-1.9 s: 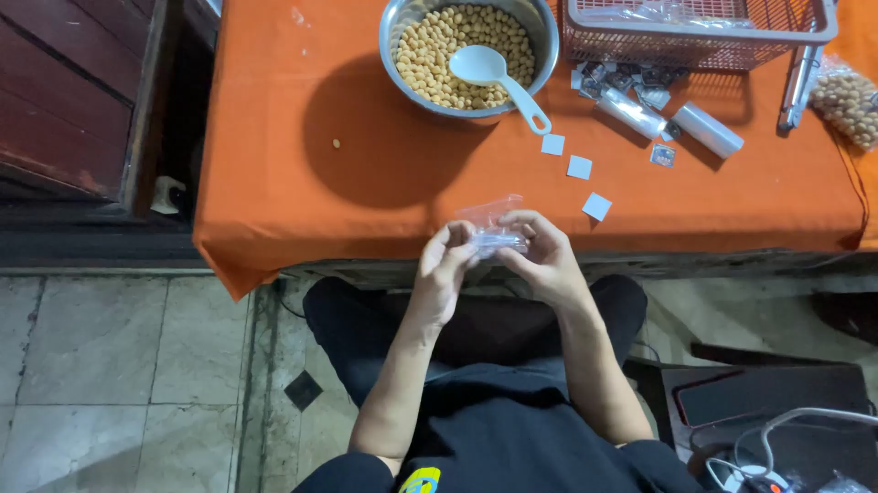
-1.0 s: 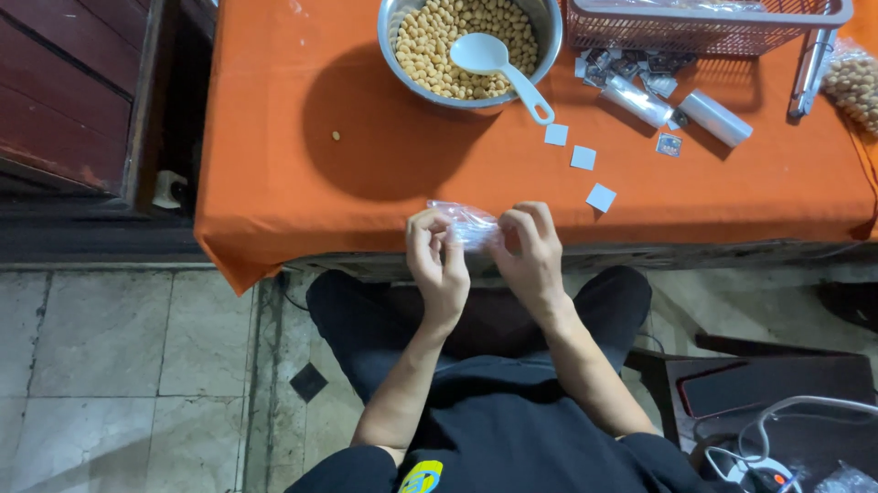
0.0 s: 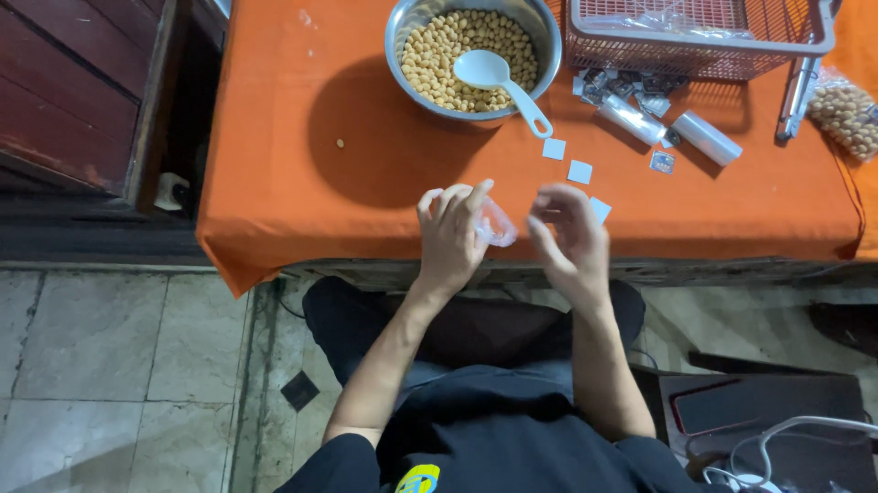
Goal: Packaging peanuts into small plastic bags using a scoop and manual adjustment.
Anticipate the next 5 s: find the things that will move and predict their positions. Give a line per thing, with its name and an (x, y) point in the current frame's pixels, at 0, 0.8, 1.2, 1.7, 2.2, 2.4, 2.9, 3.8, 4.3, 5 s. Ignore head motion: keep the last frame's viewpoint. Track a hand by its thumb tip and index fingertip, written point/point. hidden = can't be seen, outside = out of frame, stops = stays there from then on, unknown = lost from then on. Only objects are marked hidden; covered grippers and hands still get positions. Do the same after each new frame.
small clear plastic bag: (494, 225) (483, 213) (479, 193) (470, 184) (463, 164) (451, 149) stops
white plastic scoop: (497, 78) (497, 78) (497, 78) (497, 78) (497, 78) (492, 73) (497, 22) (509, 63) (528, 56) (507, 70)
left hand: (483, 214)/(488, 179) (503, 222)/(489, 163) (490, 191)/(487, 151) (469, 190)/(462, 137) (476, 168)/(454, 126) (464, 146)/(432, 112) (469, 146)/(435, 106) (469, 153)/(430, 108) stops
right hand: (530, 219)/(540, 192) (479, 209)/(478, 184) (484, 194)/(470, 182) (492, 189)/(476, 163) (479, 158)/(469, 158) (495, 80)/(513, 78) (526, 18)/(505, 15) (535, 71)/(528, 61) (560, 50)/(558, 45) (523, 68)/(526, 64)

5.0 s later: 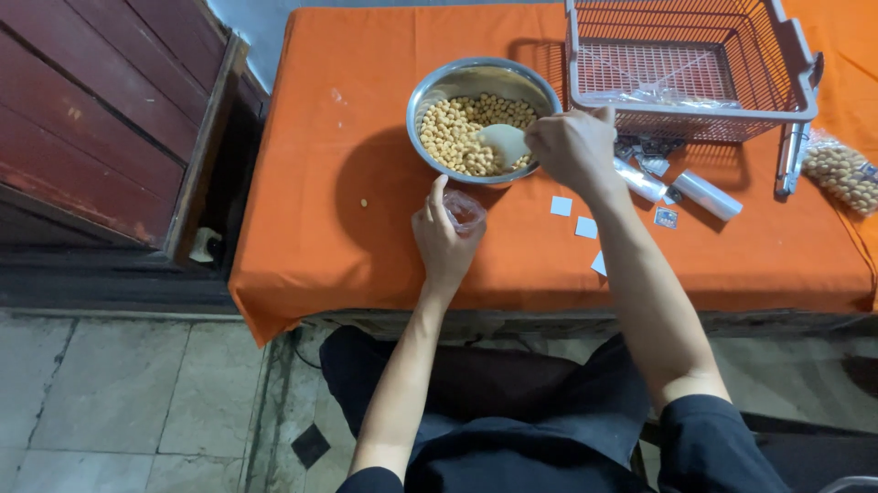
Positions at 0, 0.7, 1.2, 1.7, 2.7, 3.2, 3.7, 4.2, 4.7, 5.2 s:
small clear plastic bag: (464, 212) (454, 211) (451, 201) (466, 163) (479, 154) (479, 156) (476, 161) (472, 160) (449, 175) (452, 194)
white plastic scoop: (514, 142) (527, 133) (529, 135) (533, 128) (516, 128) (517, 127) (513, 128) (504, 125) (535, 118) (517, 142)
left hand: (481, 217)/(441, 177) (475, 213)/(427, 176) (476, 199)/(430, 161) (485, 169)/(448, 114) (497, 163)/(458, 107) (498, 158)/(455, 108) (496, 162)/(454, 106) (494, 155)/(441, 107) (474, 161)/(423, 135) (484, 183)/(438, 161)
right hand: (529, 140)/(532, 137) (554, 129)/(557, 129) (543, 142)/(551, 136) (561, 128)/(560, 125) (538, 133)/(540, 127) (542, 131)/(541, 130) (536, 130)/(536, 128) (526, 132)/(527, 132) (559, 117)/(557, 127) (540, 134)/(536, 146)

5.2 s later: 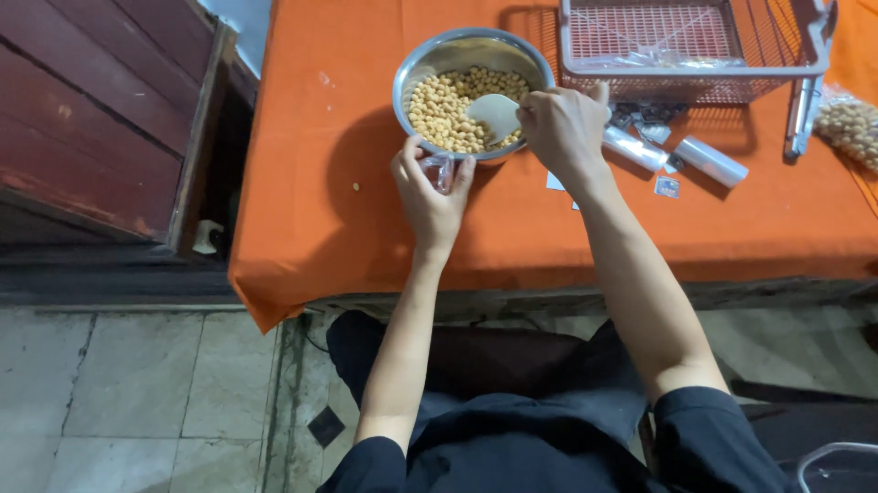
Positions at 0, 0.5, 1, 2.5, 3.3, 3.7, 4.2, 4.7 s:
small clear plastic bag: (438, 173) (439, 185) (444, 192) (447, 196) (448, 195) (448, 190) stops
left hand: (470, 159)/(421, 139) (420, 176)/(414, 159) (428, 175)/(440, 172) (430, 188)/(422, 173) (422, 180)/(428, 178) (434, 183)/(438, 173) (435, 185)/(434, 166) (433, 183)/(430, 166)
right hand: (529, 105)/(526, 118) (506, 114)/(512, 97) (456, 191)/(469, 192) (521, 121)/(527, 123) (528, 114)/(526, 110) (534, 117)/(527, 122) (532, 121)/(530, 109) (526, 129)/(524, 118)

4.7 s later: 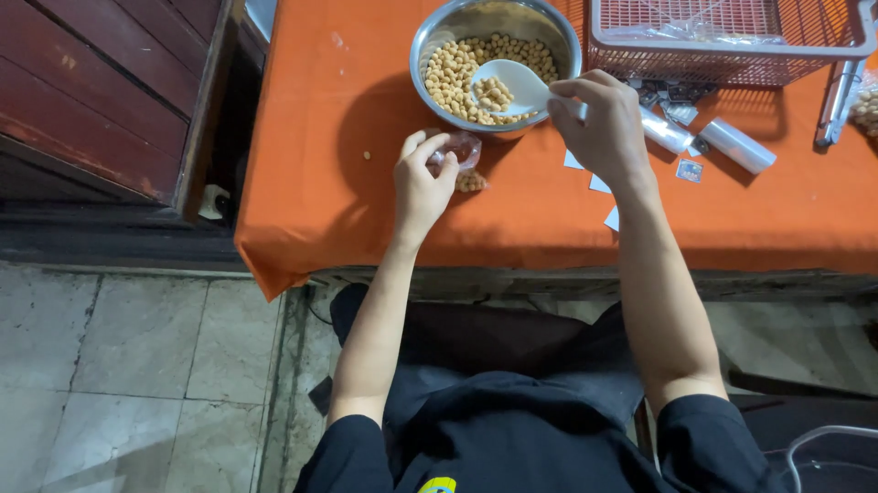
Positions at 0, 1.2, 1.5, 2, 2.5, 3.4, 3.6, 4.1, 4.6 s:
small clear plastic bag: (464, 160) (473, 152) (472, 155) (469, 118) (481, 88) (479, 74) (484, 74) stops
white plastic scoop: (527, 92) (504, 102) (506, 101) (511, 48) (519, 24) (530, 81) (519, 77) stops
left hand: (450, 155)/(448, 137) (467, 133)/(466, 117) (467, 131)/(459, 112) (472, 67)/(475, 69) (479, 49)/(481, 25) (476, 43)/(478, 33) (480, 45)/(484, 28) (470, 47)/(460, 33) (462, 20)/(454, 9)
right hand: (553, 101)/(551, 89) (530, 117)/(529, 102) (532, 116)/(531, 103) (541, 71)/(540, 51) (547, 40)/(548, 25) (552, 71)/(546, 66) (509, 40)/(524, 51) (508, 24)/(527, 50) unknown

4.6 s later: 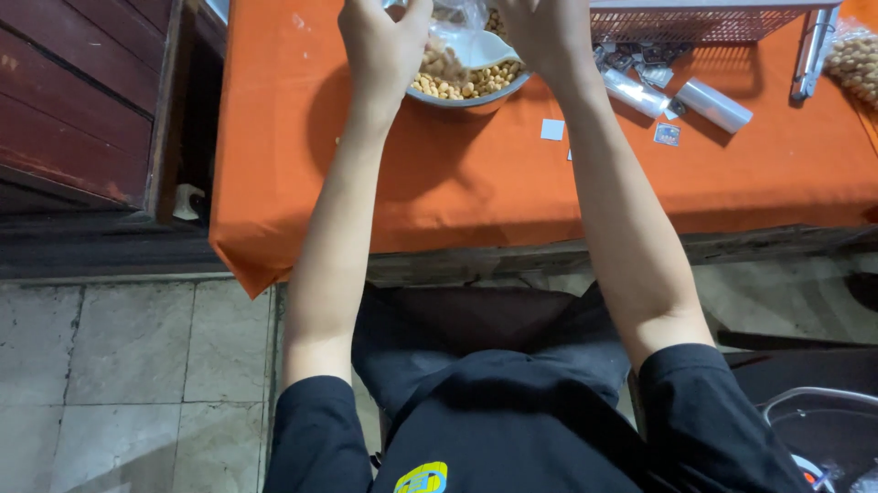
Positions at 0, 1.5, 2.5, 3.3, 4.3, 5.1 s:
small clear plastic bag: (447, 41) (449, 141) (445, 143) stops
white plastic scoop: (491, 48) (495, 42) (499, 31) (503, 47) (464, 96) (457, 98)
left hand: outside (423, 119)/(421, 118) (421, 134)/(413, 113) (421, 132)/(427, 122) (423, 136)/(421, 120) (423, 137)/(420, 120)

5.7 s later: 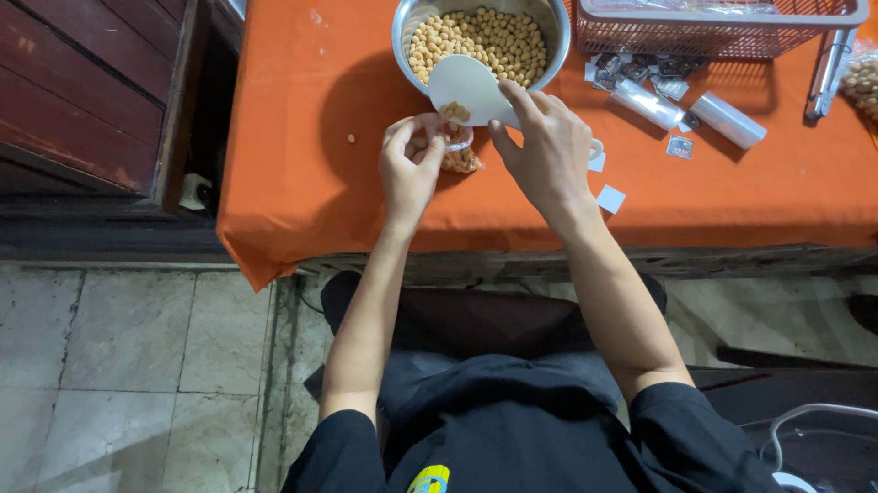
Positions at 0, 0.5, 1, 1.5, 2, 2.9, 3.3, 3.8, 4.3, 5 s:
small clear plastic bag: (457, 148) (457, 148) (457, 147) (456, 147) (455, 145) (340, 184) (373, 162) (442, 143) (454, 145) (451, 148)
white plastic scoop: (483, 96) (480, 94) (477, 97) (473, 99) (523, 38) (343, 85) (388, 60) (492, 43) (507, 56) (475, 97)
left hand: (438, 133)/(438, 117) (437, 133)/(435, 117) (436, 133)/(436, 120) (435, 131)/(435, 121) (437, 140)/(436, 122) (317, 187)/(307, 168) (343, 154)/(339, 137) (420, 127)/(416, 111) (430, 129)/(435, 116) (438, 127)/(437, 118)
right hand: (496, 118)/(502, 82) (495, 117)/(500, 83) (495, 116)/(497, 87) (499, 110)/(491, 89) (546, 59)/(545, 23) (362, 101)/(364, 91) (411, 76)/(402, 49) (514, 59)/(511, 38) (528, 73)/(531, 47) (498, 121)/(502, 85)

